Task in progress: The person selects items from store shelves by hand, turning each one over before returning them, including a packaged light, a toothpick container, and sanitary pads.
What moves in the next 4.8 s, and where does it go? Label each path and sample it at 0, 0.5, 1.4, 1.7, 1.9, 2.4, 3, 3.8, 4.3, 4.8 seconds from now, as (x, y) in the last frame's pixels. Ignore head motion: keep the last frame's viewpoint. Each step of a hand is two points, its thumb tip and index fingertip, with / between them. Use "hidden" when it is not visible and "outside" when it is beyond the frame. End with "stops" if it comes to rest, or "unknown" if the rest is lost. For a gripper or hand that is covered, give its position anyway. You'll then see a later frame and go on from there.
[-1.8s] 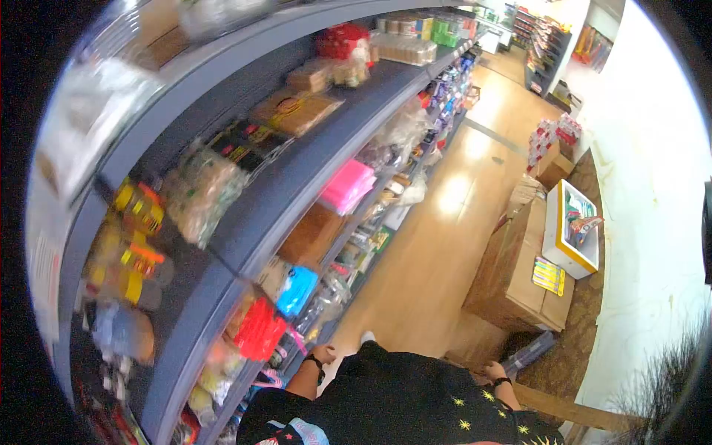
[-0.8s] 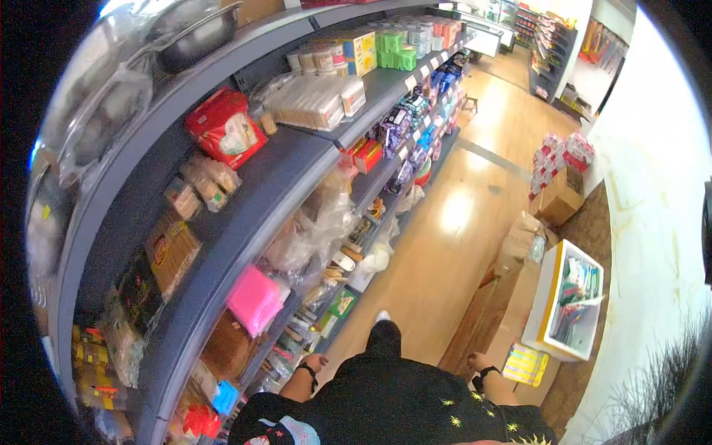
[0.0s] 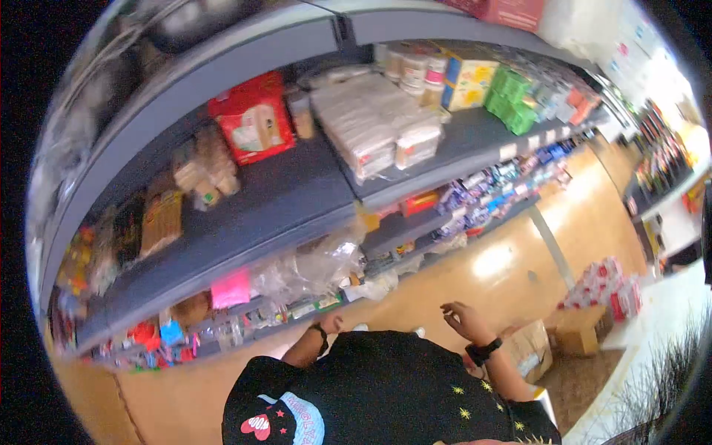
small clear toothpick container: (303, 121) (303, 121) (309, 123) (300, 132) (307, 226) (315, 317) (294, 309) (297, 308) (295, 309) (297, 302)
left hand: (339, 326)/(342, 321) (319, 382)/(320, 379) (296, 375)/(301, 374) (280, 359)/(282, 352) (271, 337)/(272, 331) (311, 335)/(300, 294) (299, 331)/(270, 289) (297, 331)/(277, 297) (300, 336)/(271, 297) (297, 324)/(277, 294)
right hand: (448, 319)/(446, 310) (390, 209)/(364, 183) (311, 120)/(296, 109) (313, 133)/(295, 114) (313, 225)/(292, 200) (316, 312)/(309, 294) (299, 338)/(281, 287) (302, 336)/(287, 286) (295, 326)/(283, 293) (299, 318)/(286, 287)

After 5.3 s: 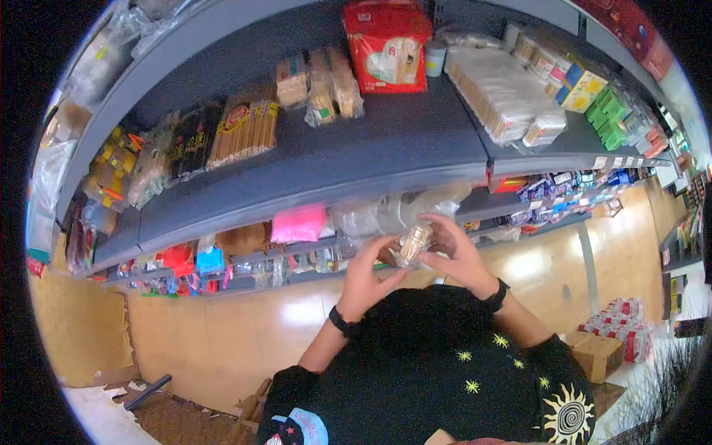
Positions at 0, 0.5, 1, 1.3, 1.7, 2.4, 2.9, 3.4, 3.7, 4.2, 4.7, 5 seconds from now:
small clear toothpick container: (414, 245) (410, 254) (408, 262) (407, 262) (398, 266) (391, 265) (400, 261) (422, 245) (455, 224) (504, 98) (448, 68) (442, 69)
left hand: (405, 270)/(396, 235) (401, 280)/(389, 236) (404, 285)/(397, 241) (404, 286)/(396, 244) (395, 288)/(384, 246) (388, 284)/(376, 245) (398, 282)/(385, 239) (428, 270)/(419, 227) (456, 252)/(447, 208) (406, 272)/(400, 253) (366, 295)/(362, 283) (363, 299)/(359, 288)
right hand: (421, 258)/(421, 219) (415, 265)/(405, 226) (420, 262)/(405, 235) (413, 261)/(404, 236) (409, 261)/(396, 237) (405, 259)/(393, 237) (406, 261)/(398, 240) (430, 249)/(424, 224) (464, 234)/(459, 200) (513, 113)/(500, 72) (452, 76)/(445, 53) (451, 72)/(445, 53)

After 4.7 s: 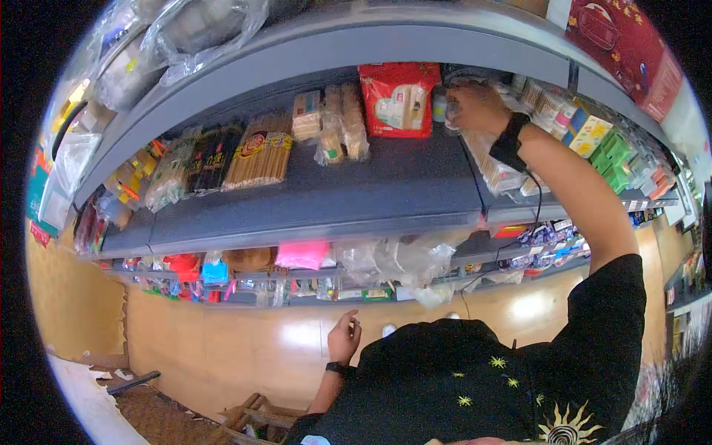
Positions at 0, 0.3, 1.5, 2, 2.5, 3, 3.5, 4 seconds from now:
left hand: (359, 326)/(357, 314) (357, 330)/(354, 318) (350, 347)/(348, 347) (391, 343)/(388, 341) (450, 333)/(446, 327) (476, 295)/(473, 290) (502, 284)/(496, 283) (523, 305)/(520, 311)
right hand: (456, 123)/(452, 100) (456, 119)/(452, 99) (505, 330)/(504, 334) (521, 378)/(517, 380) (539, 382)/(532, 382) (575, 340)/(574, 339) (641, 245)/(642, 237) (650, 185)/(653, 173)

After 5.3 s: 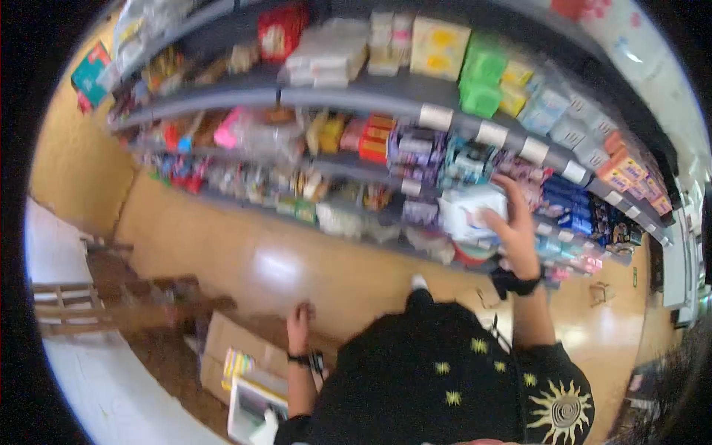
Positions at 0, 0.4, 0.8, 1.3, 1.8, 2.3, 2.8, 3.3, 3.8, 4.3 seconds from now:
white sanitary pad pack with a colorful U logo: (473, 214) (318, 281) (235, 242) (183, 245) (143, 230) (126, 213) (112, 213) (105, 210) (103, 201) (97, 203)
left hand: (305, 308)/(310, 303) (306, 296)/(290, 274) (230, 257)/(213, 247) (184, 261)/(170, 258) (144, 243)/(134, 236) (126, 222)/(120, 224) (111, 219)/(108, 222) (104, 219)/(99, 214) (101, 205)/(98, 207) (98, 203)/(95, 205)
right hand: (486, 211)/(496, 180) (319, 271)/(313, 253) (243, 225)/(239, 220) (177, 227)/(175, 227) (137, 216)/(142, 214) (122, 200)/(126, 202) (110, 206)/(110, 204) (106, 203)/(102, 203) (103, 194)/(105, 195) (98, 197)/(94, 198)

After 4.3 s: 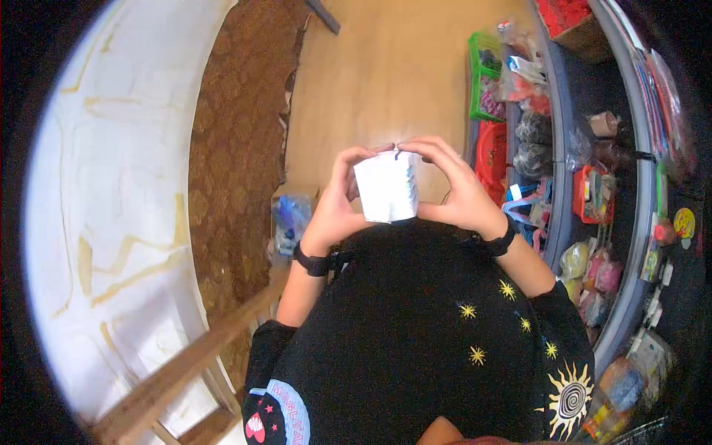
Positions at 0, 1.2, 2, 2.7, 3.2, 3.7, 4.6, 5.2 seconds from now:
white sanitary pad pack with a colorful U logo: (386, 186) outside (526, 13) (508, 15) (464, 77) (429, 123) (509, 74) (506, 128)
left hand: (392, 214)/(373, 151) outside outside/(534, 11) outside/(535, 9) (451, 50)/(502, 57) (423, 84)/(484, 109) (497, 49)/(534, 74) (516, 103)/(536, 128)
right hand: (417, 207)/(404, 145) (476, 6)/outside (519, 10)/(548, 34) (483, 22)/(541, 35) (436, 92)/(501, 101) (390, 129)/(447, 165) (488, 70)/(501, 105) (481, 129)/(493, 164)

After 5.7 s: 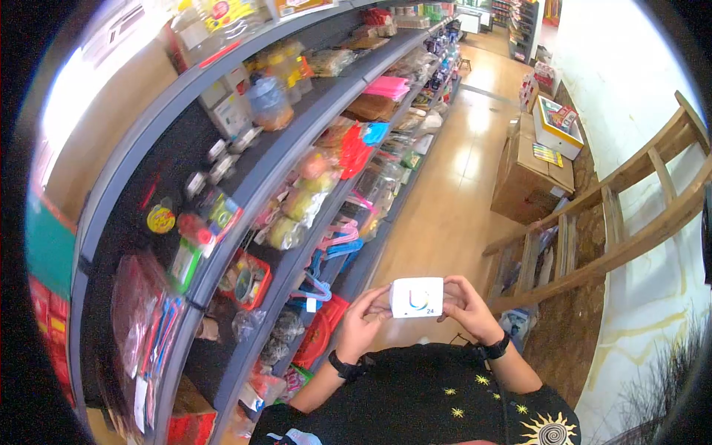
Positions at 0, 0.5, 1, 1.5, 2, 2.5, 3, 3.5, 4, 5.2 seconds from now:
white sanitary pad pack with a colorful U logo: (416, 297) (422, 205) (450, 141) (489, 106) (491, 82) (489, 70) (497, 63) (496, 60) (493, 52) (499, 43)
left hand: (388, 313)/(386, 287) (398, 218)/(399, 200) (437, 138)/(437, 130) (479, 109)/(479, 97) (482, 83)/(482, 79) (483, 70)/(483, 68) (493, 66)/(492, 59) (493, 64)/(491, 56) (488, 50)/(487, 55) (498, 42)/(494, 42)
right hand: (442, 306)/(441, 282) (444, 210)/(443, 196) (469, 140)/(463, 143) (505, 108)/(499, 112) (500, 82)/(502, 82) (496, 70)/(500, 71) (505, 68)/(503, 61) (504, 64)/(503, 60) (499, 49)/(498, 51) (502, 43)/(502, 44)

